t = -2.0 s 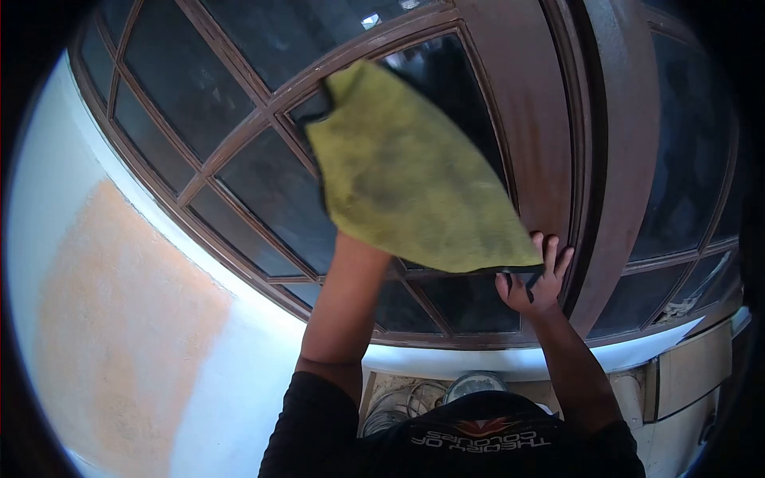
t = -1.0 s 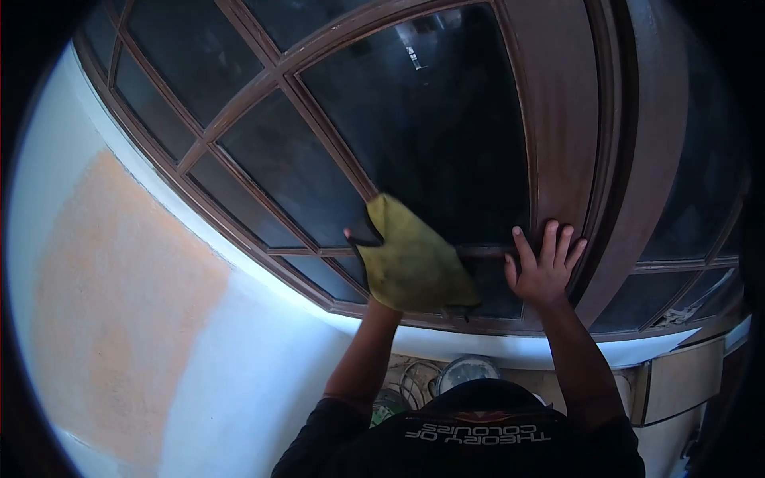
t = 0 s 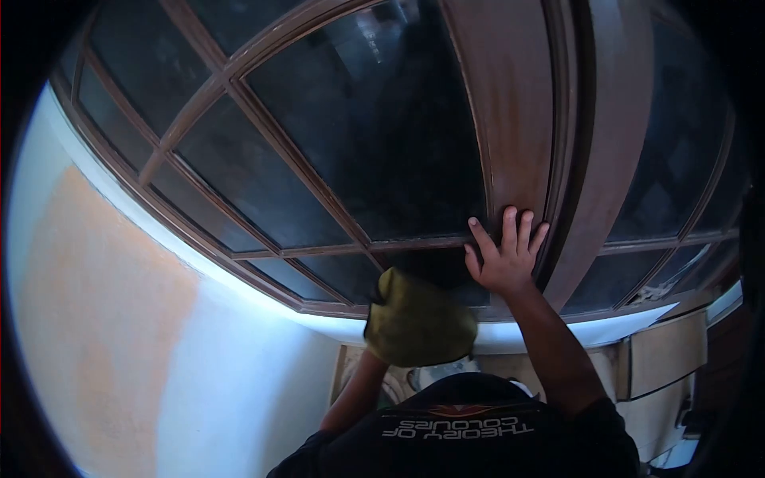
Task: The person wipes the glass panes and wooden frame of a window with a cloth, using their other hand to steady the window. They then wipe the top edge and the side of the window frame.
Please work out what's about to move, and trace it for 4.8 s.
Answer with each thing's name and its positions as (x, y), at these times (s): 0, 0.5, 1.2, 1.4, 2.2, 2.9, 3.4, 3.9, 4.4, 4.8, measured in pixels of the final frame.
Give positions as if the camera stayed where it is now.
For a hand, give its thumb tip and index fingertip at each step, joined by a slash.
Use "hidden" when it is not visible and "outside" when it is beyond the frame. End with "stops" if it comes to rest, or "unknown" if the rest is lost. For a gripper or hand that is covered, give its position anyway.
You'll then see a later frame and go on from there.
yellow-green cloth with black trim: (416, 320) (329, 371) (298, 413) (310, 396) (466, 350) (473, 356) (512, 382) (611, 299) (656, 219) (656, 93)
left hand: (426, 311)/(422, 286) (357, 374)/(360, 356) (322, 415)/(320, 407) (331, 405)/(330, 388) (471, 367)/(465, 341) (411, 381)/(411, 359) (388, 369)/(383, 377) (439, 378)/(431, 385) (515, 303)/(507, 284) (576, 233)/(589, 194)
right hand: (471, 245)/(472, 219) (463, 255)/(468, 231) (374, 355)/(355, 332) (388, 372)/(371, 355) (483, 365)/(474, 356) (466, 356)/(467, 339) (499, 375)/(501, 371) (581, 311)/(601, 272) (593, 251)/(604, 191) (616, 125)/(604, 81)

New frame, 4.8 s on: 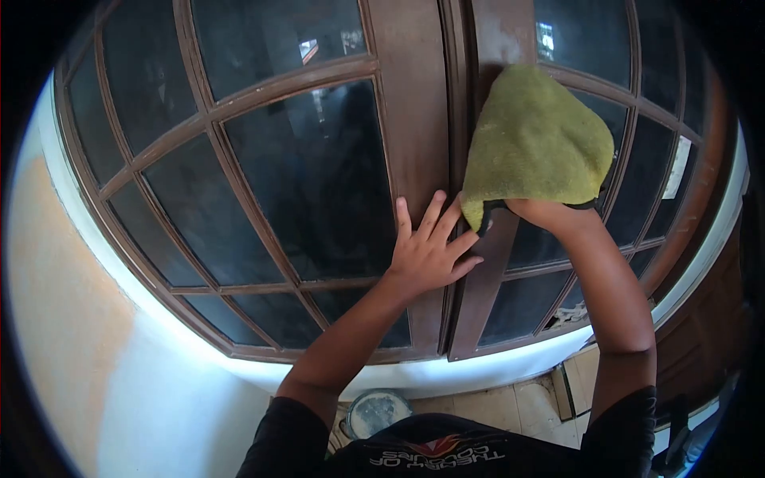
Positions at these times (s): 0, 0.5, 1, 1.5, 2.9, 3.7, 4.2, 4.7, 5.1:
yellow-green cloth with black trim: (535, 143) (487, 112) outside outside (414, 1) (425, 47) (426, 58) (432, 171) (428, 291)
left hand: (478, 263)/(485, 229) (481, 259)/(488, 218) (480, 256)/(486, 219) (480, 260)/(487, 220) (477, 258)/(485, 223) (301, 77)/(276, 35) (249, 58)/(219, 28) (256, 59)/(225, 29) (258, 61)/(228, 30)
right hand: (502, 173)/(491, 142) (456, 142)/(436, 99) (388, 4)/outside outside (360, 16)/outside (361, 64)/(366, 10) (369, 81)/(382, 29) (384, 206)/(408, 142) (400, 285)/(411, 261)

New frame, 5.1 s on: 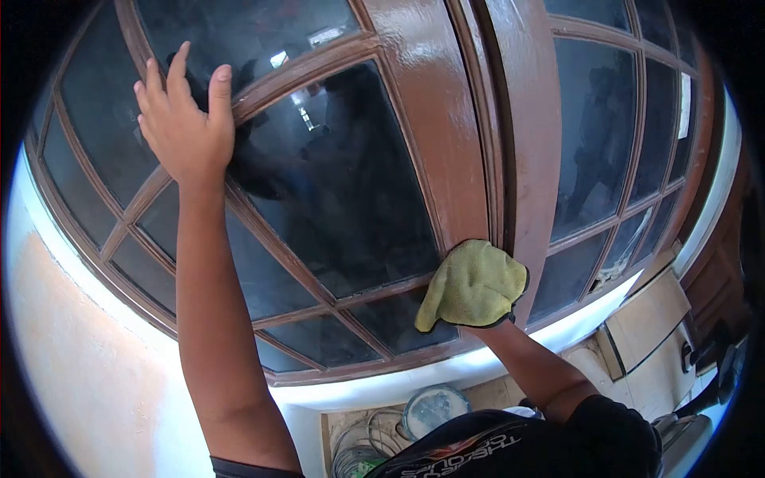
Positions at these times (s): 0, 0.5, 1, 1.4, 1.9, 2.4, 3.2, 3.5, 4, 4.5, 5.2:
yellow-green cloth with black trim: (476, 284) (449, 217) (465, 243) (462, 268) (457, 243) (457, 272) (393, 92) (352, 89) outside hidden hidden
left hand: (231, 68)/(188, 44) (230, 66)/(187, 43) (224, 64)/(185, 43) (223, 64)/(185, 43) (224, 65)/(184, 44) (224, 67)/(181, 46) (207, 75)/(159, 62) (203, 78)/(154, 66) (201, 75)/(167, 59) (196, 79)/(163, 60) unknown
right hand: (444, 283)/(452, 255) (411, 248)/(415, 197) (429, 267)/(426, 224) (424, 280)/(436, 241) (413, 268)/(421, 219) (421, 289)/(418, 250) (358, 121)/(339, 65) (324, 124)/(297, 78) (262, 19)/outside unknown

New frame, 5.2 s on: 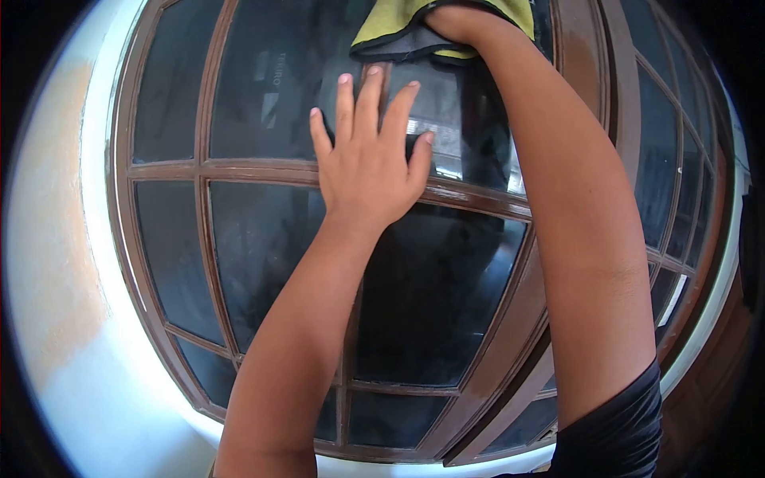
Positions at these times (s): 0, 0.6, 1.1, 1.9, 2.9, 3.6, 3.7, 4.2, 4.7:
yellow-green cloth with black trim: hidden hidden hidden (458, 67) (474, 88) (489, 199) (504, 218) (530, 238) (539, 107)

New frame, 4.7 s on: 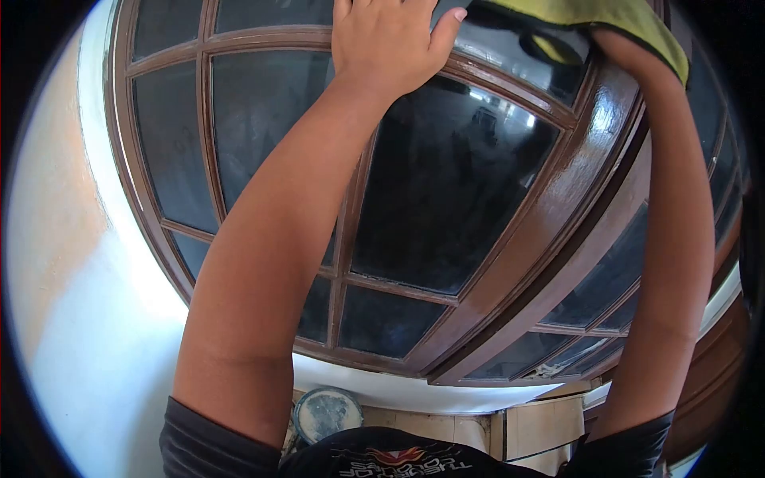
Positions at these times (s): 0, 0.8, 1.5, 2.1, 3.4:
yellow-green cloth with black trim: (592, 18) (580, 126) (428, 207) (449, 200) (470, 309)
left hand: (453, 13)/outside (441, 9)/outside (452, 17)/outside (444, 10)/outside (376, 292)/(365, 240)
right hand: outside (594, 151)/(594, 116) (387, 218)/(400, 156) (408, 210)/(424, 158) (433, 315)/(462, 284)

